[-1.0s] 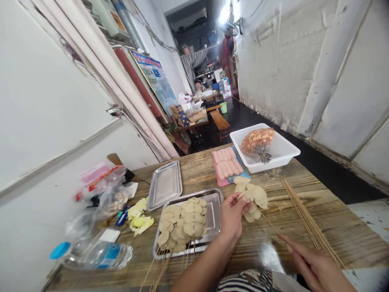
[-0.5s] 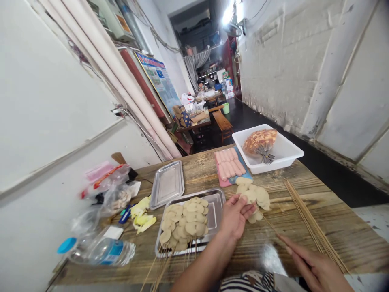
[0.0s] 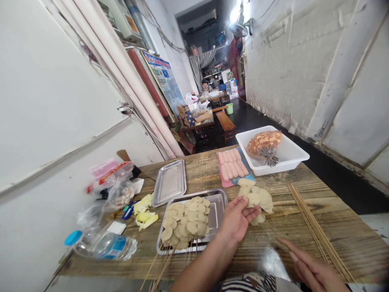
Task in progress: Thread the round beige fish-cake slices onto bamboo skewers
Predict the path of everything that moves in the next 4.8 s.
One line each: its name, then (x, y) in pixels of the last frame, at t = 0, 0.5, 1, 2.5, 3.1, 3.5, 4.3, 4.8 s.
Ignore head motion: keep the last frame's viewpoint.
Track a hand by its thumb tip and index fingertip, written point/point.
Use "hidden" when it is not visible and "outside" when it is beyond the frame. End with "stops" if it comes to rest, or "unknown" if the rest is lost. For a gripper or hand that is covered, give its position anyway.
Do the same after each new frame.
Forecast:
bamboo skewer: (271, 229) (271, 226) (270, 224) (272, 225) (271, 224) (270, 222) (285, 236) (296, 236)
round beige fish-cake slice: (252, 203) (253, 202) (254, 202) (259, 203) (258, 204) (266, 210) (286, 232) (295, 234)
left hand: (248, 198)/(246, 198) (250, 198)/(247, 199) (250, 197)/(248, 196) (256, 201)/(255, 200) (254, 198)/(256, 199) (263, 205)/(264, 207) (281, 228)/(283, 230) (263, 196)/(263, 189)
right hand: (291, 260)/(277, 240) (289, 257)/(275, 237) (290, 253)/(274, 235) (292, 254)/(276, 236) (290, 257)/(276, 237) (290, 251)/(275, 234) (292, 252)/(285, 251) (305, 256)/(293, 250)

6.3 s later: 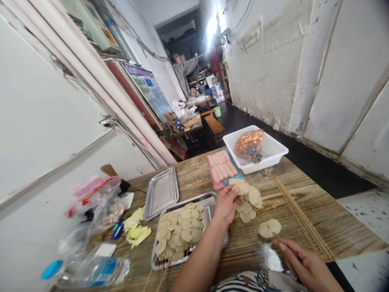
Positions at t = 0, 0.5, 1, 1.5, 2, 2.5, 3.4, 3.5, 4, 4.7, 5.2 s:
bamboo skewer: (269, 228) (270, 228) (270, 228) (271, 227) (272, 226) (271, 226) (272, 227) (272, 226) (271, 225) (272, 220) (275, 212)
round beige fish-cake slice: (270, 228) (270, 228) (271, 228) (271, 227) (272, 226) (271, 226) (272, 227) (272, 226) (271, 225) (271, 220) (275, 212)
round beige fish-cake slice: (241, 189) (242, 190) (244, 191) (246, 191) (246, 191) (246, 192) (247, 192) (248, 192) (251, 194) (257, 196) (266, 197)
left hand: (239, 188)/(237, 186) (240, 189)/(237, 187) (243, 191)/(240, 189) (243, 190)/(240, 188) (245, 189)/(241, 188) (248, 191)/(244, 190) (250, 193)/(247, 192) (251, 193)/(248, 193) (246, 189)/(249, 189) (256, 194)/(258, 196) (270, 204)/(267, 195)
right hand: (280, 246)/(272, 244) (279, 246)/(271, 244) (280, 245)/(269, 242) (282, 245)/(271, 241) (282, 243)/(272, 240) (281, 242)/(270, 238) (283, 243)/(271, 239) (282, 243)/(269, 239) (280, 242)/(268, 238) (280, 236)/(269, 229) (284, 228)/(272, 224)

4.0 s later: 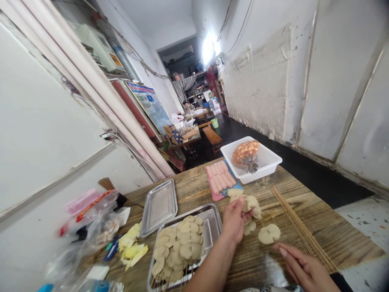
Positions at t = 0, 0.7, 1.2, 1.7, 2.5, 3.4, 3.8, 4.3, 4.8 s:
bamboo skewer: (269, 234) (270, 230) (273, 221) (274, 224) (274, 223) (291, 222) (286, 233) (280, 237) (274, 244)
round beige fish-cake slice: (269, 234) (270, 229) (272, 220) (273, 223) (274, 223) (291, 221) (286, 233) (280, 237) (275, 243)
round beige fish-cake slice: (249, 204) (254, 205) (263, 206) (265, 207) (267, 211) (282, 209) (277, 220) (271, 225) (265, 231)
left hand: (243, 198)/(246, 198) (253, 203)/(255, 205) (266, 213)/(263, 204) (262, 208)/(261, 201) (264, 207)/(268, 207) (242, 213)/(242, 209) (239, 221)/(236, 214) (241, 220)/(236, 212) (239, 209)/(237, 207)
right hand: (279, 252)/(268, 249) (279, 245)/(269, 239) (282, 236)/(271, 234) (284, 240)/(272, 236) (284, 240)/(273, 235) (299, 241)/(291, 236) (297, 255)/(289, 249) (291, 258)/(283, 254) (287, 263)/(280, 260)

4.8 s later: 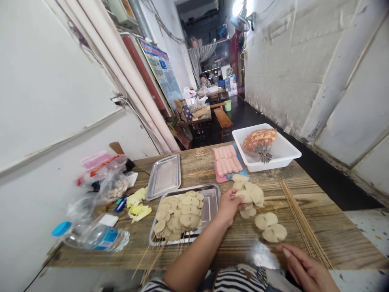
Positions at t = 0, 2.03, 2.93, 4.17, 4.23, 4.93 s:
right hand: (284, 254)/(277, 248) (281, 254)/(271, 246) (281, 253)/(271, 245) (282, 252)/(269, 241) (282, 251)/(268, 243) (287, 255)/(273, 244)

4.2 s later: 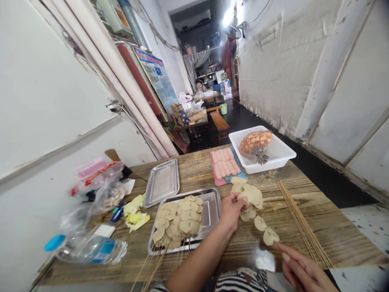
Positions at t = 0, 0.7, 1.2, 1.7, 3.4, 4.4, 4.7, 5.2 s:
right hand: (283, 252)/(269, 245) (288, 256)/(274, 245) (290, 258)/(276, 245) (285, 256)/(274, 242) (285, 253)/(273, 242) (284, 249)/(271, 239) stops

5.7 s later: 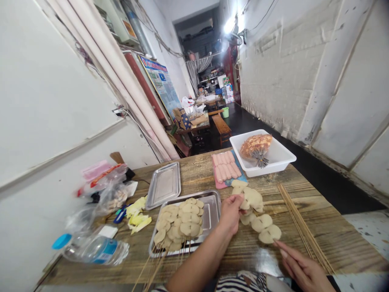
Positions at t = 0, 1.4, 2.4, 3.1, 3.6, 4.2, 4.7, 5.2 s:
bamboo skewer: (269, 234) (268, 233) (265, 230) (264, 229) (268, 226) (270, 223) (266, 226) (266, 225)
round beige fish-cake slice: (270, 234) (268, 233) (266, 230) (265, 229) (268, 226) (270, 222) (266, 226) (267, 224)
round beige fish-cake slice: (262, 223) (260, 221) (259, 219) (258, 217) (262, 216) (265, 210) (260, 214) (262, 213)
round beige fish-cake slice: (246, 201) (248, 202) (253, 201) (252, 200) (255, 205) (258, 199) stops
left hand: (244, 194)/(246, 198) (247, 197)/(248, 194) (250, 197)/(252, 199) (248, 195)/(251, 194) (256, 199)/(258, 200) (258, 204)/(259, 203) (255, 202)/(257, 201) (257, 201)/(258, 199)
right hand: (281, 253)/(269, 242) (279, 249)/(267, 240) (276, 249)/(266, 240) (275, 248)/(265, 238) (277, 245)/(267, 236) (279, 242)/(270, 231) (276, 244)/(265, 237) (275, 242)/(265, 235)

